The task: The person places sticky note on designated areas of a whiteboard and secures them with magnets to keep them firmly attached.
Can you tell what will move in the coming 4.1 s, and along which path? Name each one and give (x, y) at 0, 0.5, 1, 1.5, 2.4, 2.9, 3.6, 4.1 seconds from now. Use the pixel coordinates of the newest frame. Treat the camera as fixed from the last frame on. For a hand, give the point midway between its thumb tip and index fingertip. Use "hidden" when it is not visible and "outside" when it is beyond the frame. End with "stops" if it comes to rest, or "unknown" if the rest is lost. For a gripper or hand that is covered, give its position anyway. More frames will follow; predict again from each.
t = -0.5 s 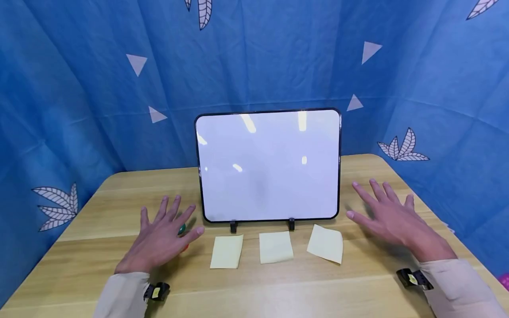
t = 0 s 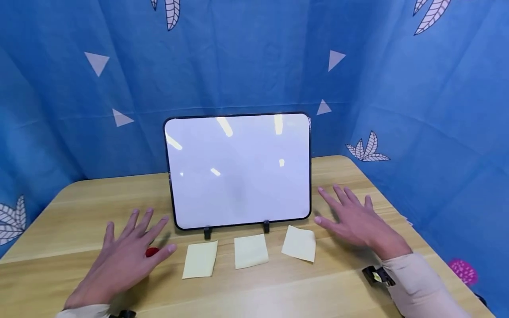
left hand: (168, 231) (170, 234) (168, 236) (162, 240) (149, 247) (153, 253) (153, 257) (152, 258)
right hand: (318, 203) (312, 204) (313, 211) (308, 226) (304, 233) (305, 240) (304, 237) (302, 233)

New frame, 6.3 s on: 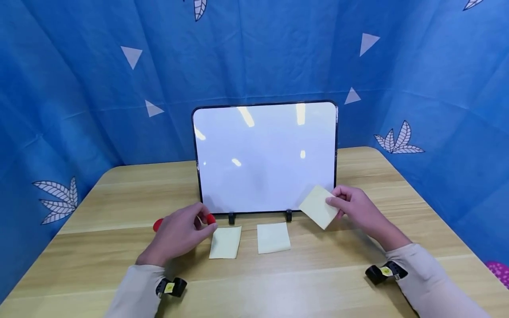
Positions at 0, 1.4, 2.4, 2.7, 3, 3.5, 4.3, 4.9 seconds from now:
yellow sticky note: (320, 207) (322, 170) (324, 158) stops
red round magnet: (210, 220) (233, 202) (260, 189) (269, 185) (278, 181) (287, 172) (303, 156) (315, 151)
left hand: (209, 226) (233, 207) (260, 197) (269, 191) (277, 188) (287, 178) (302, 158) (314, 153)
right hand: (326, 202) (331, 167) (332, 160) (330, 162) (332, 163) (328, 162) stops

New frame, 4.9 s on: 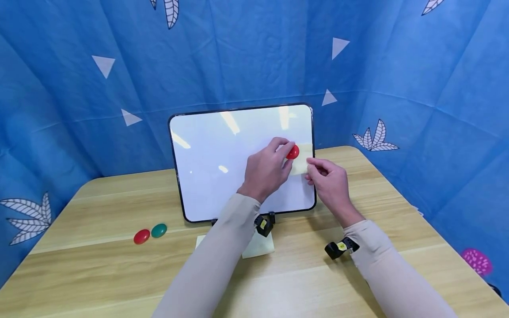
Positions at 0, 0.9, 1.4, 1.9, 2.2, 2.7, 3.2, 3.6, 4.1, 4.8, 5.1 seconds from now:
left hand: (292, 154) (297, 152) (298, 150) (296, 151) (295, 154) (291, 168) (278, 188) (271, 201) (261, 212) (246, 218) (238, 215)
right hand: (305, 161) (305, 160) (304, 160) (304, 160) (305, 162) (308, 165) (306, 167) (300, 169) (288, 177) (270, 204) (264, 219)

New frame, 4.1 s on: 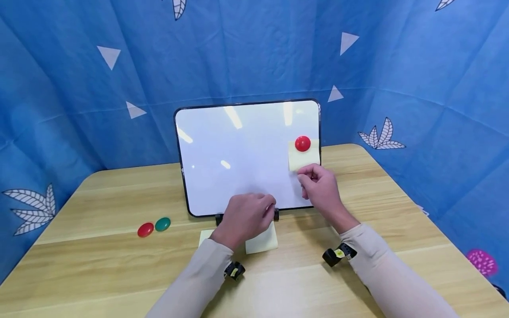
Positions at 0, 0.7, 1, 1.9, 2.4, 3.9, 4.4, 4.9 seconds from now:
left hand: (267, 209) (252, 215) (244, 212) (219, 215) (204, 213) (159, 219) (161, 223) (163, 225)
right hand: (295, 175) (276, 202) (270, 216) (267, 228) (267, 230) (269, 231) stops

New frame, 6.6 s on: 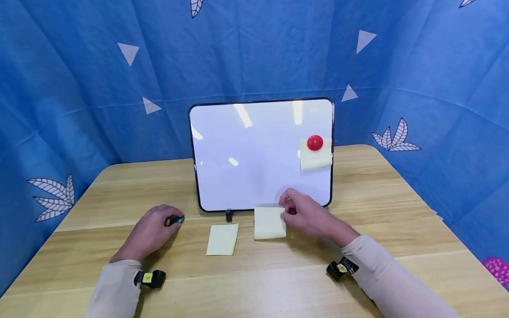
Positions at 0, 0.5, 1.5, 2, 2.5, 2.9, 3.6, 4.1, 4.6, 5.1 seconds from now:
yellow sticky note: (270, 223) (270, 224) (273, 213) (272, 209) (273, 207) (273, 205) (272, 195) (270, 182) (266, 174) (269, 171)
green round magnet: (177, 219) (177, 219) (179, 213) (181, 213) (181, 213) (184, 210) (201, 200) (212, 198) (224, 187) (234, 178)
left hand: (177, 221) (178, 221) (181, 215) (182, 213) (182, 213) (185, 210) (202, 201) (214, 200) (226, 189) (237, 178)
right hand: (279, 213) (278, 216) (278, 206) (279, 205) (280, 203) (280, 201) (280, 192) (279, 178) (273, 169) (275, 167)

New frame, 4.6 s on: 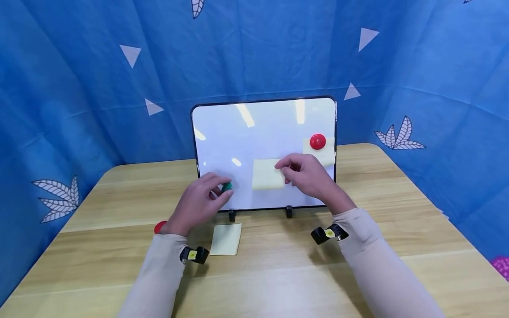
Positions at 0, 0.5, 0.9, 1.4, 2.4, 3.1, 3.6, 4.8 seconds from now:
green round magnet: (227, 187) (237, 178) (244, 171) (247, 165) (264, 159) (268, 155) stops
left hand: (229, 190) (239, 178) (247, 172) (249, 166) (265, 161) (267, 162) (266, 161) (263, 162)

